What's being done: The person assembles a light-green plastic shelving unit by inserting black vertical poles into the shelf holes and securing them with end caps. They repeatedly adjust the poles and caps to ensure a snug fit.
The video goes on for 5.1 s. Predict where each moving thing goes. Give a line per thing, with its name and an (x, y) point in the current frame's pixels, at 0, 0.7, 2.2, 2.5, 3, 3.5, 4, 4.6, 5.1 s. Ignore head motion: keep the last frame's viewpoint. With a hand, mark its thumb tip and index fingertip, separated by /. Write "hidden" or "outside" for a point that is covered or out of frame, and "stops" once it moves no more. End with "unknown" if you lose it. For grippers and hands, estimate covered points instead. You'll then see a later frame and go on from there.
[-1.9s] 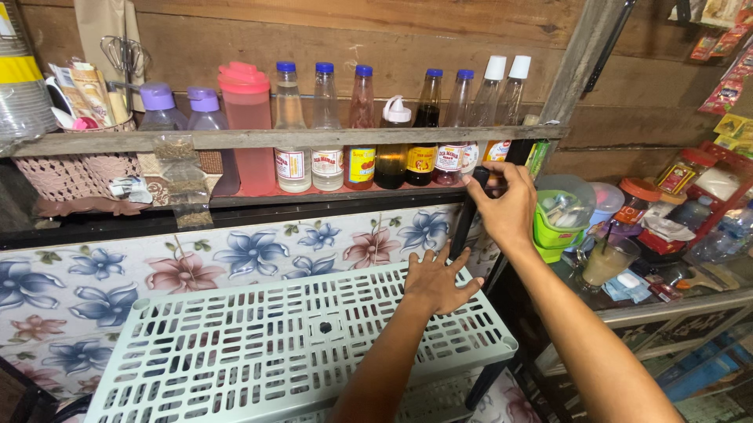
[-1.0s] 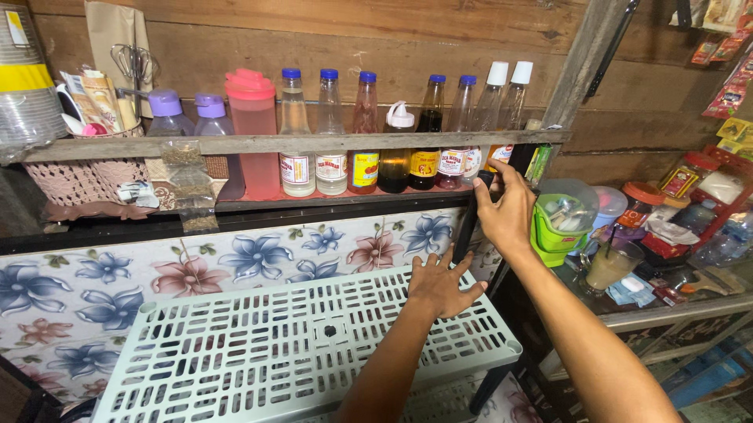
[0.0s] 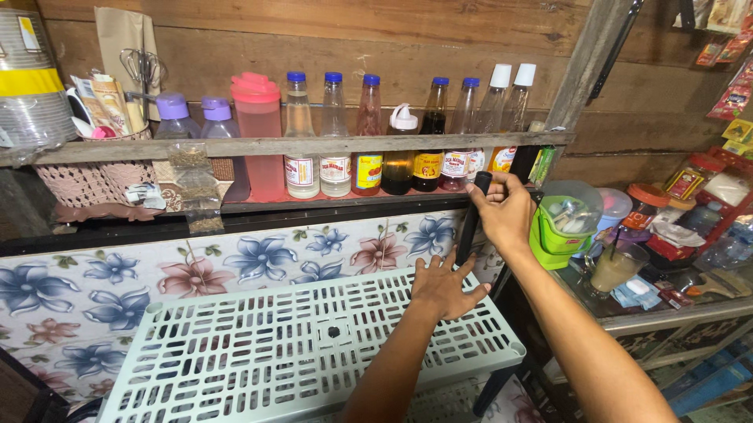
right hand: (471, 187)/(487, 178) (472, 187)/(490, 161) (470, 183)/(485, 168) (482, 180)/(494, 158) (479, 180)/(500, 153) (475, 183)/(489, 158) (473, 183)/(487, 165) stops

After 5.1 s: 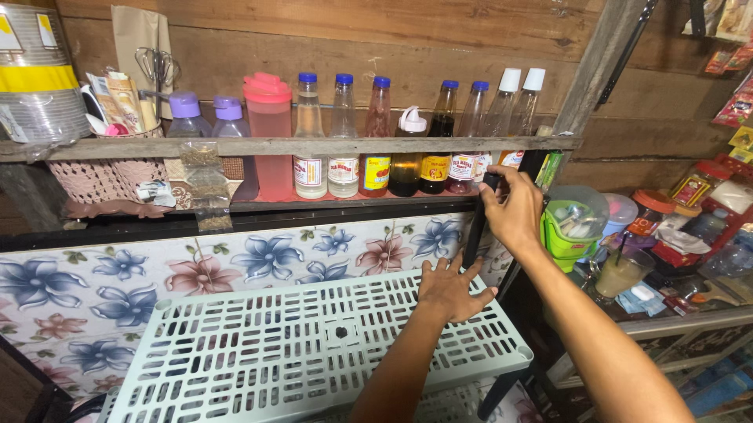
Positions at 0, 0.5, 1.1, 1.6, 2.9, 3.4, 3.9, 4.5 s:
black plastic pole: (478, 221) (478, 222) (496, 223) (472, 269) (436, 293) (409, 325) outside outside
left hand: (495, 291)/(479, 258) (494, 291)/(478, 258) (462, 262)/(465, 256) (425, 245)/(414, 225) (378, 334)/(369, 296) (377, 365)/(366, 319) outside outside
right hand: (483, 186)/(493, 168) (482, 187)/(493, 169) (532, 198)/(547, 183) (513, 299)/(525, 292) (484, 296)/(496, 280) unknown

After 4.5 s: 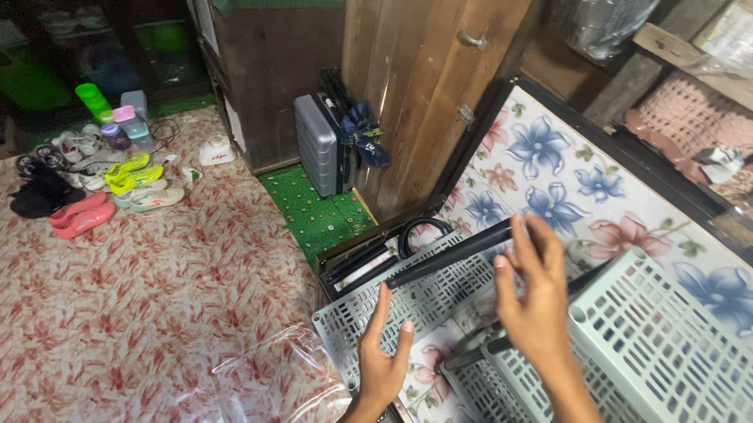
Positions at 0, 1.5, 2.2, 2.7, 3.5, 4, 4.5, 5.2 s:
black plastic pole: (453, 254) (369, 270) hidden hidden hidden hidden hidden hidden
left hand: (406, 325)/(380, 287) (368, 305)/(348, 279) (572, 323)/(597, 283) (614, 339)/(632, 317) (661, 314)/(638, 270) (664, 307)/(651, 256) (659, 306)/(648, 255) (653, 311)/(644, 258)
right hand: (503, 261)/(516, 220) (383, 281)/(384, 260) (561, 330)/(593, 295) outside outside outside outside outside

